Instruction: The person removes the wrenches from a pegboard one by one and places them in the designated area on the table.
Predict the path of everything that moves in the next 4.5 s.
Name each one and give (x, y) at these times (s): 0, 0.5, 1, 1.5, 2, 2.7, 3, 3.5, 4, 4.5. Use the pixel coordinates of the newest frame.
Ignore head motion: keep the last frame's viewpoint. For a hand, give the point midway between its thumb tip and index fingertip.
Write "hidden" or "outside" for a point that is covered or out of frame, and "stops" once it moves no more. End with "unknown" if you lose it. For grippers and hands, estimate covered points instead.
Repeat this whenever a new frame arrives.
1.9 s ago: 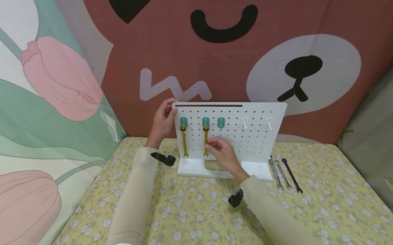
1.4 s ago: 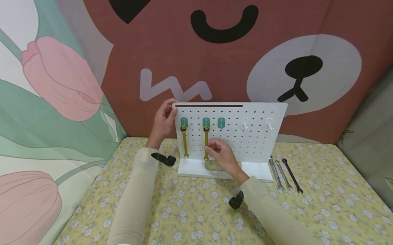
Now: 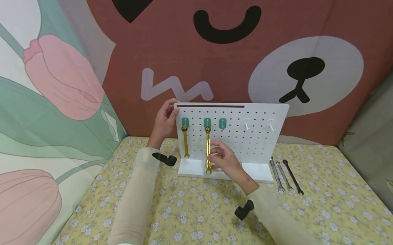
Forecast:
gold combination wrench: (208, 150) (208, 151) (207, 151) (209, 149) (218, 155) (254, 166) (272, 169) (289, 173) (302, 176) (304, 177)
right hand: (209, 151) (209, 149) (209, 149) (210, 147) (220, 153) (255, 164) (274, 165) (291, 170) (303, 172) (304, 172)

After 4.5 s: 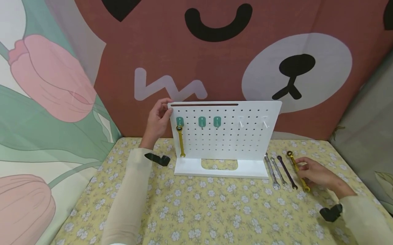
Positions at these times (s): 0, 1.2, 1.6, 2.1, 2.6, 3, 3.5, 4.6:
right hand: (298, 167) (300, 165) (275, 164) (244, 161) (214, 156) (197, 147) (185, 142) (181, 146)

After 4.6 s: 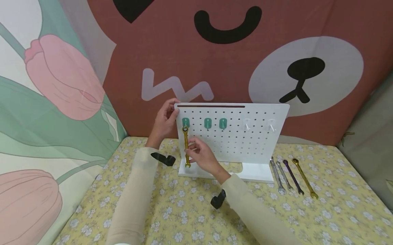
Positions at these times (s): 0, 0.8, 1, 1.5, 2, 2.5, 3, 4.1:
gold combination wrench: (186, 148) (186, 151) (187, 150) (186, 148) (195, 155) (222, 170) (266, 175) (317, 176)
right hand: (186, 147) (187, 145) (187, 144) (187, 141) (196, 147) (223, 161) (266, 167) (316, 168)

